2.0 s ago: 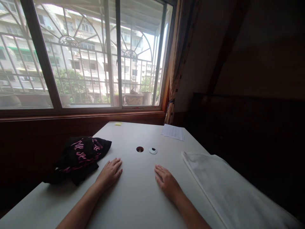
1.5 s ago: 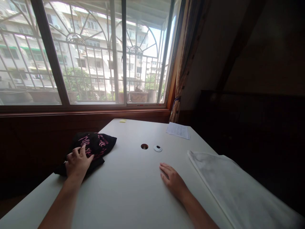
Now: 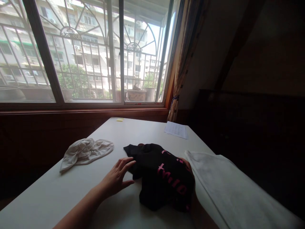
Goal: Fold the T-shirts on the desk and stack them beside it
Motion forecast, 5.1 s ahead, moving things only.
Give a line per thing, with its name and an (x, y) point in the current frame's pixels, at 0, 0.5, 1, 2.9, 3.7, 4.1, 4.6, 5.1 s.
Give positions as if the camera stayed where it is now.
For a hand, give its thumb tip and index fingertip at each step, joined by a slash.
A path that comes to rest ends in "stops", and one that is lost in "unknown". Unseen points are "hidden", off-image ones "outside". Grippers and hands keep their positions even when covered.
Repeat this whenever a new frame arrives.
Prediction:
black T-shirt with pink lettering: (143, 174) (154, 176) (150, 179) (149, 194) (145, 185) (143, 190) (146, 208) (151, 204)
left hand: (132, 181)/(135, 162) (137, 184)/(138, 173) (131, 177)/(135, 177) (131, 175)/(132, 159) (100, 149)/(99, 147) (112, 159)/(110, 159) (131, 189)/(136, 167) (130, 187)/(136, 173)

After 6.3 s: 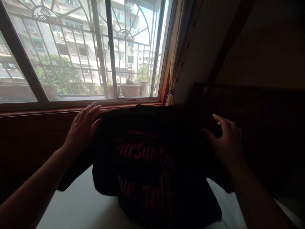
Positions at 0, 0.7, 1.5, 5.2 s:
black T-shirt with pink lettering: (145, 162) (146, 170) (155, 172) (142, 190)
left hand: (101, 120)/(100, 109) (107, 191)/(117, 182) (99, 157)/(104, 157) (70, 152)/(67, 147)
right hand: (206, 128)/(210, 120) (178, 222)/(171, 205) (213, 168)/(209, 166) (215, 162)/(217, 158)

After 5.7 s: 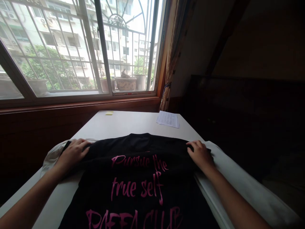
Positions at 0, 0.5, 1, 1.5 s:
left hand: (90, 148)/(92, 145) (108, 140)/(109, 138) (110, 134)/(110, 134) (112, 134)/(112, 134)
right hand: (189, 148)/(187, 145) (153, 145)/(153, 140) (153, 143)/(153, 137) (158, 136)/(158, 133)

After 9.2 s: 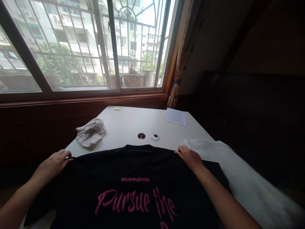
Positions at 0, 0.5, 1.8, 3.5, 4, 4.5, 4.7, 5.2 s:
black T-shirt with pink lettering: (134, 200) (135, 200) (135, 195) (139, 197) stops
left hand: (70, 158)/(71, 158) (117, 150)/(117, 148) (128, 166)/(135, 155) unknown
right hand: (176, 152)/(179, 153) (158, 149)/(158, 147) (142, 166)/(137, 156) (218, 165)/(223, 167) unknown

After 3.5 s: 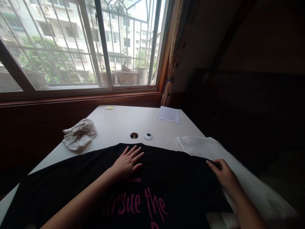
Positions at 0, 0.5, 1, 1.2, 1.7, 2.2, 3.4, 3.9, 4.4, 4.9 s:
black T-shirt with pink lettering: (131, 198) (132, 199) (132, 199) (132, 199) (133, 199) (133, 199) (125, 196) (123, 197) stops

